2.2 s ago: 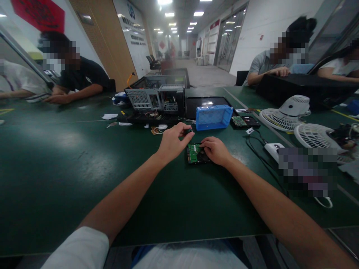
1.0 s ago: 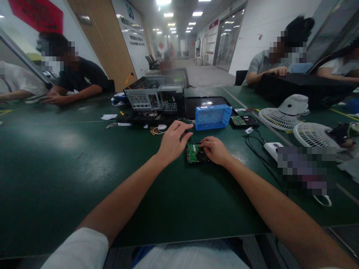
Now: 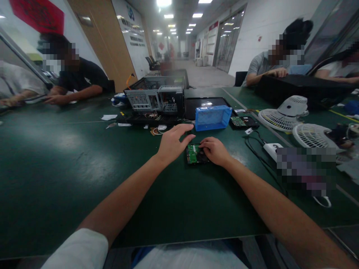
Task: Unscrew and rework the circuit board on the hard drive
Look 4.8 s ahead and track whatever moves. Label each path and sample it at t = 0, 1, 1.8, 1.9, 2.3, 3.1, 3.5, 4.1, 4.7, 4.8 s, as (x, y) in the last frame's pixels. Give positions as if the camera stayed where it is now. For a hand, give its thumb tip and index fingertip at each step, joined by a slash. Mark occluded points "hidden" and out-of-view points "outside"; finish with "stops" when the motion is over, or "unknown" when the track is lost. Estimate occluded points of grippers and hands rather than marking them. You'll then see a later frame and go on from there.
left hand: (193, 136)/(194, 127) (191, 135)/(192, 128) (192, 135)/(193, 128) (193, 135)/(192, 129) (191, 134)/(190, 130) (191, 133)/(189, 129) (193, 135)/(191, 128) (190, 134)/(193, 129) (189, 131)/(192, 128) (187, 130)/(192, 128)

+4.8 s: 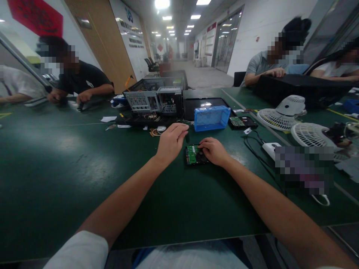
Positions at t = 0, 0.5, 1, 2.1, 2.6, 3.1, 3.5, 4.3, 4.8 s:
left hand: (186, 131)/(190, 129) (186, 132)/(189, 129) (192, 134)/(188, 130) (187, 133)/(195, 128) (191, 136)/(193, 129) stops

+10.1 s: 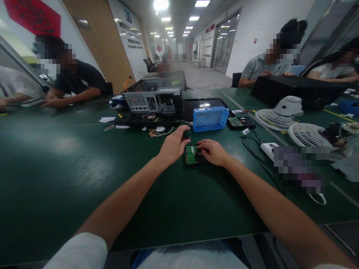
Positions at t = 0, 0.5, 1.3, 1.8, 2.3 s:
dark green-handled screwdriver: (186, 136) (184, 135) (177, 133) (155, 127) hidden
left hand: (188, 140)/(190, 129) (186, 139)/(188, 129) (183, 132)/(180, 125) (153, 130)/(158, 131) (153, 147)/(153, 147)
right hand: (202, 149)/(196, 149) (197, 151)/(194, 148) (194, 162)/(193, 145) (194, 159)/(196, 143) (196, 154)/(200, 145)

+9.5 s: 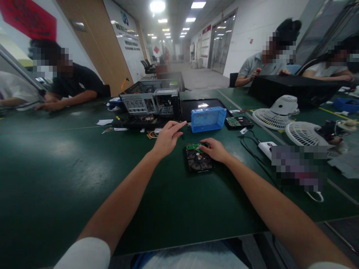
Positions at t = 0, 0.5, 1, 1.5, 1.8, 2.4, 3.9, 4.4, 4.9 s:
left hand: (180, 132)/(186, 122) (182, 131)/(184, 124) (183, 131)/(182, 125) (183, 132)/(180, 123) (183, 132)/(182, 124) (187, 134)/(181, 127) (187, 133)/(187, 127) stops

